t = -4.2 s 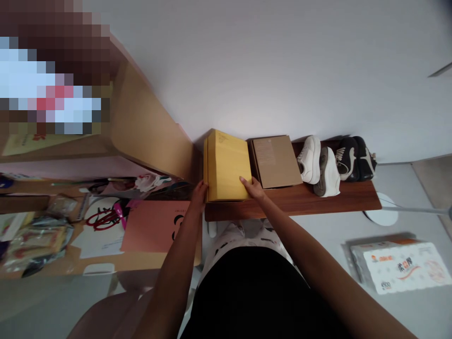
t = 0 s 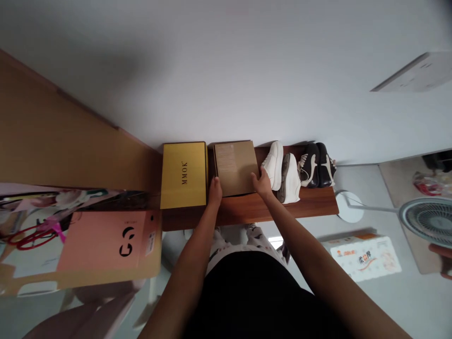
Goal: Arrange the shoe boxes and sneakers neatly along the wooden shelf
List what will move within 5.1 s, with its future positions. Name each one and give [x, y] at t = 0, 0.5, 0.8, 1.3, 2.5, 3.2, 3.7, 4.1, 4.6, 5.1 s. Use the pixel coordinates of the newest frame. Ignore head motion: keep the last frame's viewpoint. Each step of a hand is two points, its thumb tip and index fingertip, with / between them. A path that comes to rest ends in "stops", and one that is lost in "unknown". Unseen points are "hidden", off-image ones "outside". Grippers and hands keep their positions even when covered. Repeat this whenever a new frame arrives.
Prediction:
brown cardboard shoe box: [235, 169] [241, 170] [230, 172] [227, 174] [243, 173] [236, 173] [234, 172] [232, 172] stops
left hand: [218, 178]/[217, 177] [219, 181]/[221, 181] [217, 190]/[218, 187] [223, 193]/[216, 183] unknown
right hand: [252, 173]/[259, 166] [251, 177]/[257, 173] [250, 181]/[252, 174] [240, 189]/[235, 182] [264, 187]/[266, 175] [260, 187]/[259, 176] [254, 185]/[249, 180] [251, 184]/[247, 180] [262, 183]/[260, 179] [289, 202]/[291, 195]

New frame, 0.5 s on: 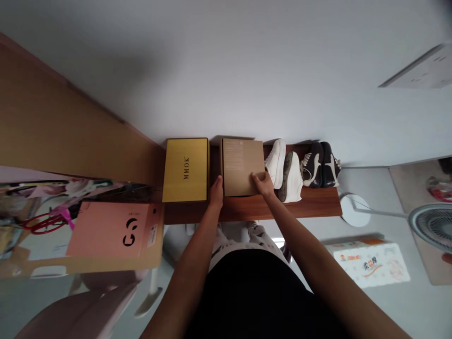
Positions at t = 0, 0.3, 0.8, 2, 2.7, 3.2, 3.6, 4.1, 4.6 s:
brown cardboard shoe box: [242, 168] [231, 168] [227, 170] [244, 170] [237, 170] [235, 169] [234, 169] stops
left hand: [220, 177]/[222, 177] [217, 186]/[218, 183] [222, 189]/[217, 178] unknown
right hand: [252, 174]/[259, 171] [250, 178]/[253, 171] [240, 186]/[236, 179] [264, 185]/[267, 173] [260, 184]/[259, 174] [254, 182]/[250, 177] [252, 181]/[248, 177] [262, 181]/[261, 177] [290, 201]/[293, 195]

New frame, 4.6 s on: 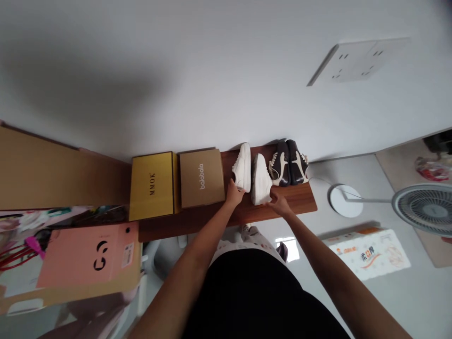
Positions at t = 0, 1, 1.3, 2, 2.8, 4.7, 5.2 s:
white sneaker: [261, 180] [258, 173] [258, 168] [256, 166] [256, 167] stops
left hand: [245, 192]/[236, 180] [244, 193]/[242, 187] [245, 191]/[245, 185] [245, 189]/[245, 185] [256, 188]/[256, 180] [286, 178]/[284, 180] [287, 178]/[286, 178]
right hand: [262, 204]/[266, 196] [258, 198]/[262, 195] [257, 192]/[259, 189] [255, 188]/[255, 187] [272, 184]/[271, 180] [292, 181]/[293, 180] [295, 180]/[294, 177]

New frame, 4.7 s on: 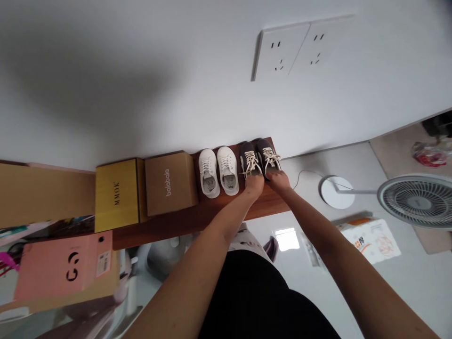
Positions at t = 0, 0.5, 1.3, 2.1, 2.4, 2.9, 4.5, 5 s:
yellow shoe box: [119, 194] [119, 194] [119, 194] [95, 200] [123, 197] [125, 193] stops
left hand: [258, 180]/[258, 181] [258, 180]/[260, 179] [123, 228]/[127, 230] [104, 242]/[94, 242] [134, 233]/[138, 231] [139, 239]/[140, 230] [262, 183]/[263, 182] unknown
right hand: [266, 182]/[268, 180] [269, 180]/[268, 177] [186, 217]/[191, 219] [164, 214]/[180, 205] [171, 217]/[168, 213] [175, 224]/[171, 217] [268, 178]/[266, 177] [280, 174]/[276, 182]

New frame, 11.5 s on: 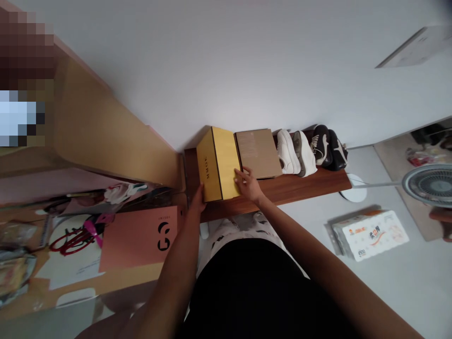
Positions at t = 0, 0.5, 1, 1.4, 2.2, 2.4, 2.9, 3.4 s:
yellow shoe box: [218, 164] [210, 167] stops
left hand: [204, 182]/[209, 183] [196, 184]/[195, 183] [197, 181]/[194, 180] [198, 181]/[196, 179] [220, 169]/[212, 164] [238, 166]/[231, 160] [244, 164]/[239, 164] [243, 164]/[239, 164]

